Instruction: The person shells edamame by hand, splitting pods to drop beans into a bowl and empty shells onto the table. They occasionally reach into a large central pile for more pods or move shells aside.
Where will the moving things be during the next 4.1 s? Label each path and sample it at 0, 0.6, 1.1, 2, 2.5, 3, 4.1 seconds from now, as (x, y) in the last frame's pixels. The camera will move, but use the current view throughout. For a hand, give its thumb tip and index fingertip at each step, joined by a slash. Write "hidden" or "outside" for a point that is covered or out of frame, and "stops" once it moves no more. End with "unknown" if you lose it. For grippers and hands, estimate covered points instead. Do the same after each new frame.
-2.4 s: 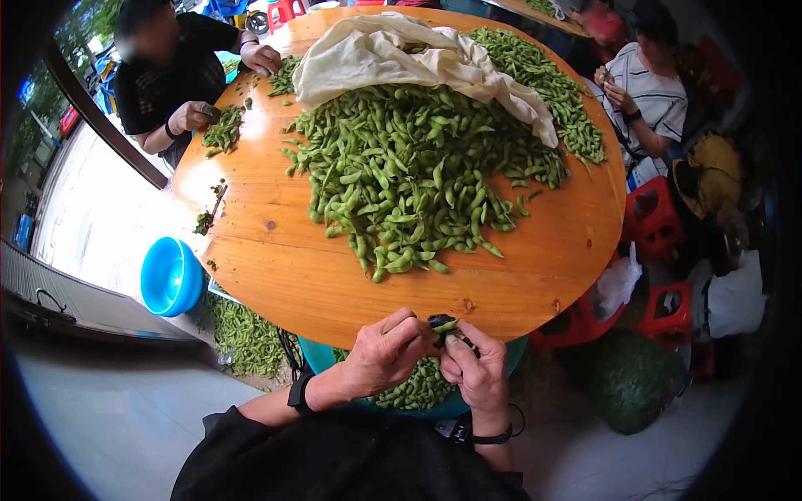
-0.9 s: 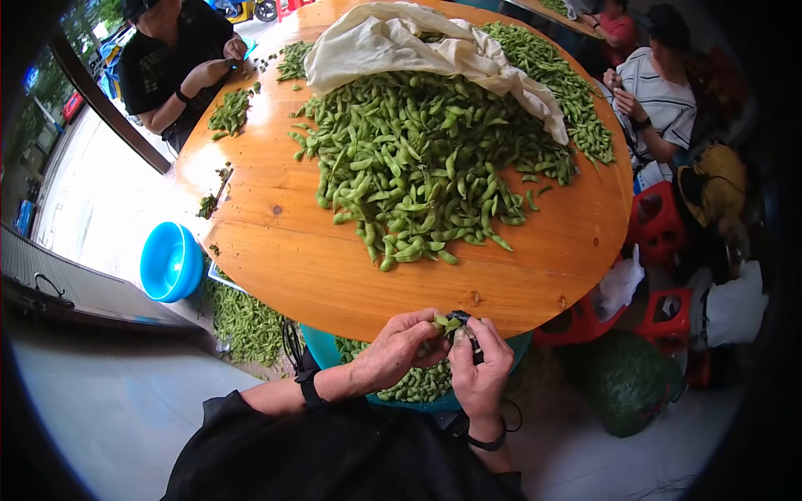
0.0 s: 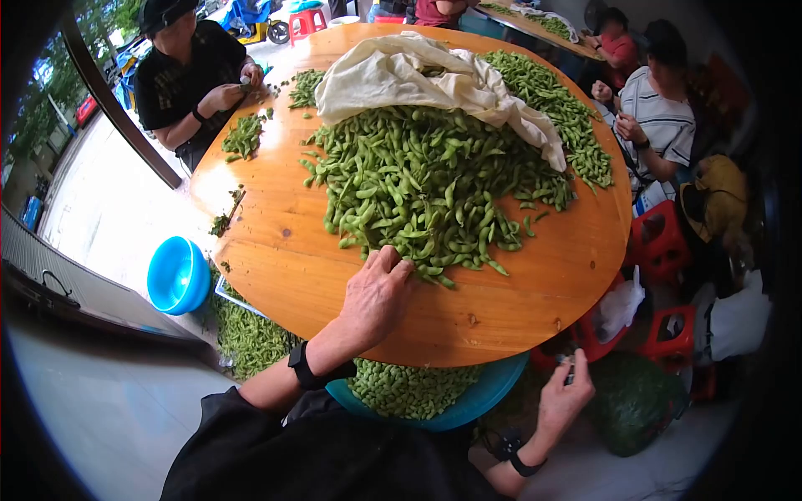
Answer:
small black shelling tool: (568, 368) (446, 324) (447, 348) (437, 337) (438, 334) (440, 336) (451, 334)
green edamame pod: hidden (439, 322) (440, 350) (425, 337) (425, 334) (424, 338) hidden
left hand: (411, 281)/(412, 266) (431, 330)/(426, 326) (428, 354)/(437, 335) (419, 340)/(443, 330) (422, 344)/(443, 325) (422, 342)/(445, 330) (426, 336)/(428, 336)
right hand: (567, 363)/(576, 349) (444, 336)/(434, 321) (453, 356)/(444, 346) (433, 352)/(434, 335) (436, 345)/(439, 331) (437, 350)/(439, 338) (449, 346)/(443, 333)

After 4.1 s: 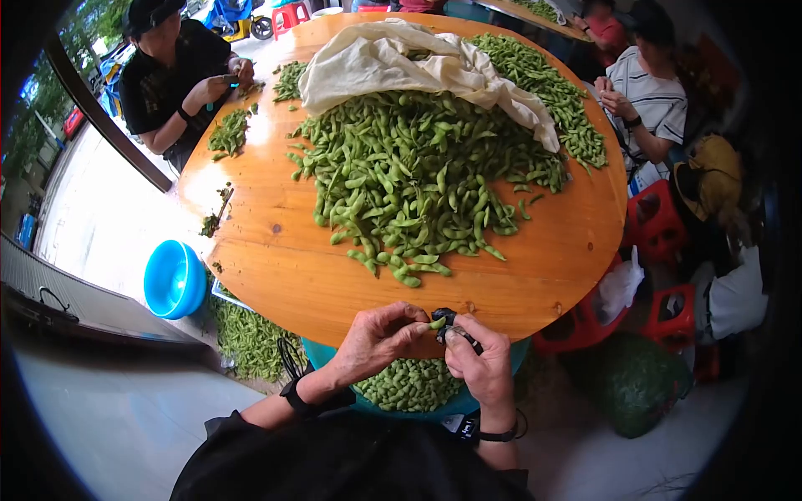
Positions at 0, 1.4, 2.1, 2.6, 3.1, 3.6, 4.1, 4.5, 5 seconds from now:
small black shelling tool: (450, 323) (446, 334) (569, 349) (458, 321) (456, 336) (462, 357) (452, 330) (453, 324) (464, 330)
green edamame pod: hidden hidden hidden (455, 324) (448, 344) (448, 341) (443, 334) (436, 324) (447, 331)
left hand: (425, 327)/(426, 327) (428, 337)/(434, 335) (403, 278)/(409, 259) (439, 327)/(442, 330) (432, 330)/(430, 352) (446, 355)/(441, 334) (436, 329)/(456, 320) (440, 333)/(454, 333) (436, 331)/(450, 338)
right hand: (448, 336)/(441, 323) (446, 346)/(448, 335) (565, 345)/(576, 328) (456, 340)/(447, 322) (462, 348)/(454, 333) (451, 357)/(452, 346) (450, 342)/(453, 328) (448, 340)/(450, 324) (458, 340)/(460, 331)

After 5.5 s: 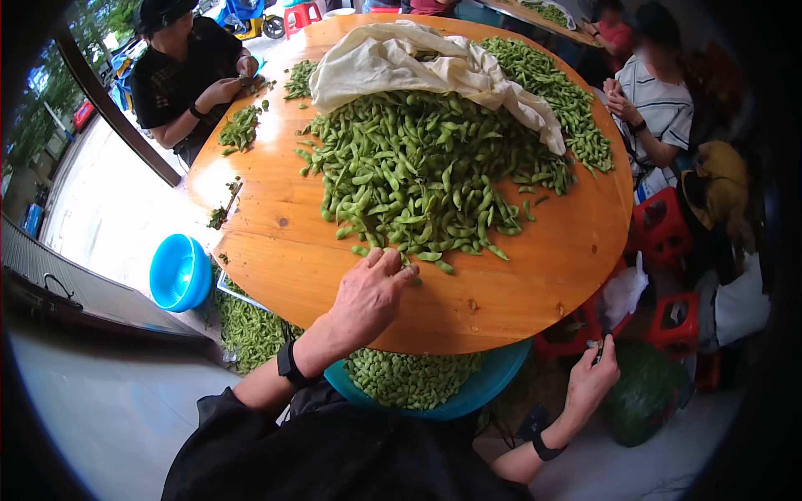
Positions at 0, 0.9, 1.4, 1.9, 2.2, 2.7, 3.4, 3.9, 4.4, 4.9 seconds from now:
small black shelling tool: (599, 349) (454, 323) (455, 339) (460, 342) (445, 320) (577, 346) (465, 325) (458, 332) stops
green edamame pod: hidden (447, 319) (450, 342) (445, 332) (431, 317) (570, 327) hidden hidden hidden hidden
green edamame pod: hidden hidden hidden hidden hidden hidden (453, 324) (449, 341) stops
left hand: (398, 286)/(419, 270) (436, 329)/(434, 323) (438, 339)/(441, 327) (434, 336)/(447, 323) (431, 328)/(448, 321) (428, 365)/(437, 355) (439, 328)/(445, 326) (434, 338)/(438, 349) (442, 328)/(440, 352) (447, 349)/(438, 341)
right hand: (596, 346)/(605, 334) (451, 336)/(441, 324) (464, 345)/(457, 340) (453, 342)/(455, 330) (439, 336)/(443, 320) (574, 341)/(580, 331) (468, 340)/(462, 323) (463, 347)/(452, 334) (457, 344)/(457, 334) (455, 339)/(449, 331)

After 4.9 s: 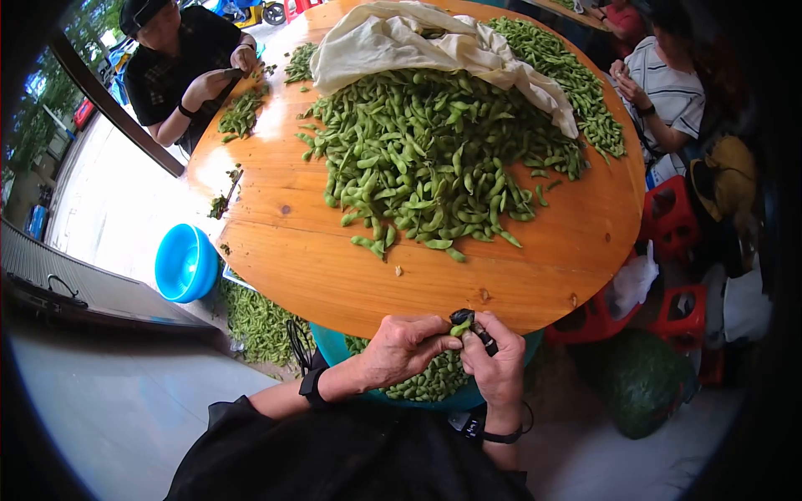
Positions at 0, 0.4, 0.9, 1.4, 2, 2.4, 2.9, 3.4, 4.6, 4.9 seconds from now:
small black shelling tool: (470, 323) (463, 317) (542, 323) (553, 326) (460, 322) (466, 329) (462, 334) (462, 314) (478, 322) (487, 326)
green edamame pod: (460, 328) (450, 320) (524, 330) hidden hidden hidden hidden hidden hidden hidden
green edamame pod: hidden hidden hidden (390, 258) (453, 323) (458, 325) (454, 325) (448, 314) (460, 319) (468, 327)
left hand: (458, 343)/(449, 334) (452, 323)/(458, 332) (434, 369)/(447, 370) (369, 266)/(380, 252) (437, 325)/(436, 326) (459, 334)/(449, 315) (438, 337)/(451, 314) (440, 315)/(461, 309) (457, 321)/(468, 327) (459, 326)/(459, 337)
right hand: (466, 331)/(460, 322) (460, 331)/(465, 318) (537, 333)/(533, 318) (547, 332)/(551, 317) (461, 332)/(452, 317) (461, 337)/(461, 325) (464, 338)/(464, 326) (454, 332)/(459, 312) (471, 333)/(467, 321) (475, 332)/(480, 319)

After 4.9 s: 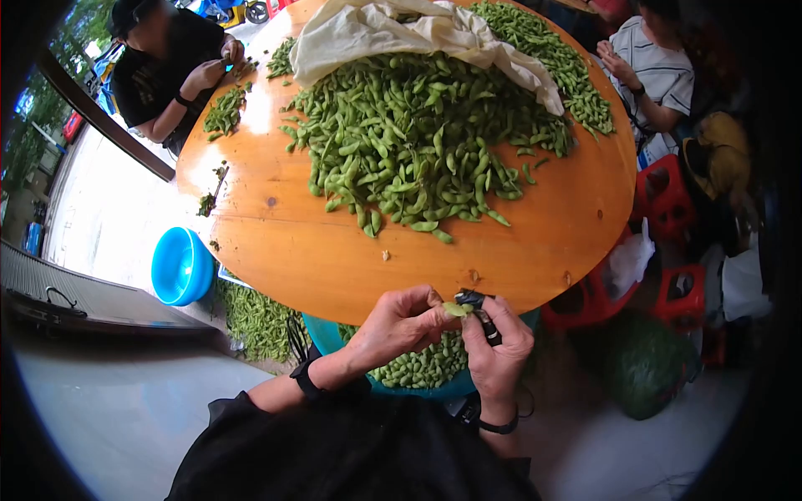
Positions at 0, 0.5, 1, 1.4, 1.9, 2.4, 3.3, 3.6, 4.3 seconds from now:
small black shelling tool: (476, 307) (470, 300) (472, 310) (481, 311) (479, 314) (620, 300) (489, 211) (482, 242) (523, 311)
bunch of edamame pods: hidden hidden hidden hidden hidden hidden (452, 231) (440, 250) (432, 251)
left hand: (447, 307)/(449, 319) (449, 314)/(442, 330) (446, 318)/(445, 329) (452, 324)/(455, 333) (444, 326)/(448, 335) (412, 394)/(423, 387) (415, 267)/(434, 213) (396, 293)/(421, 242) (450, 307)/(464, 284)
right hand: (464, 314)/(469, 299) (463, 309)/(457, 299) (461, 317)/(468, 305) (471, 319)/(469, 308) (466, 325)/(470, 312) (618, 300)/(626, 285) (492, 238)/(488, 205) (485, 272)/(479, 238) (518, 322)/(522, 300)

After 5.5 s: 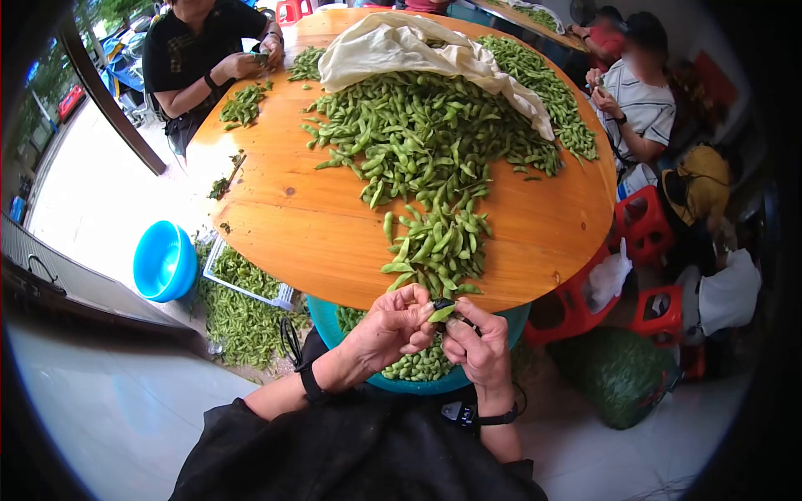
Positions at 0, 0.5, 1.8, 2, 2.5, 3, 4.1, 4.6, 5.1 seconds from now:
small black shelling tool: (450, 309) (454, 326) (464, 318) (447, 317) (453, 316) (461, 299) (468, 303) (470, 299) (467, 316)
green edamame pod: hidden hidden (422, 304) (437, 317) (449, 320) (449, 293) hidden hidden hidden
left hand: (429, 304)/(424, 304) (442, 329)/(449, 305) (418, 306)/(417, 312) (428, 325)/(425, 330) (439, 319)/(438, 333) (450, 303)/(433, 298) (459, 302)/(450, 310) (454, 298)/(448, 313) (443, 319)/(453, 291)
right hand: (449, 323)/(441, 314) (453, 331)/(452, 318) (462, 329)/(458, 319) (447, 330)/(438, 319) (459, 327)/(449, 318) (459, 308)/(457, 294) (474, 308)/(460, 293) (469, 313)/(461, 300) (464, 320)/(464, 305)

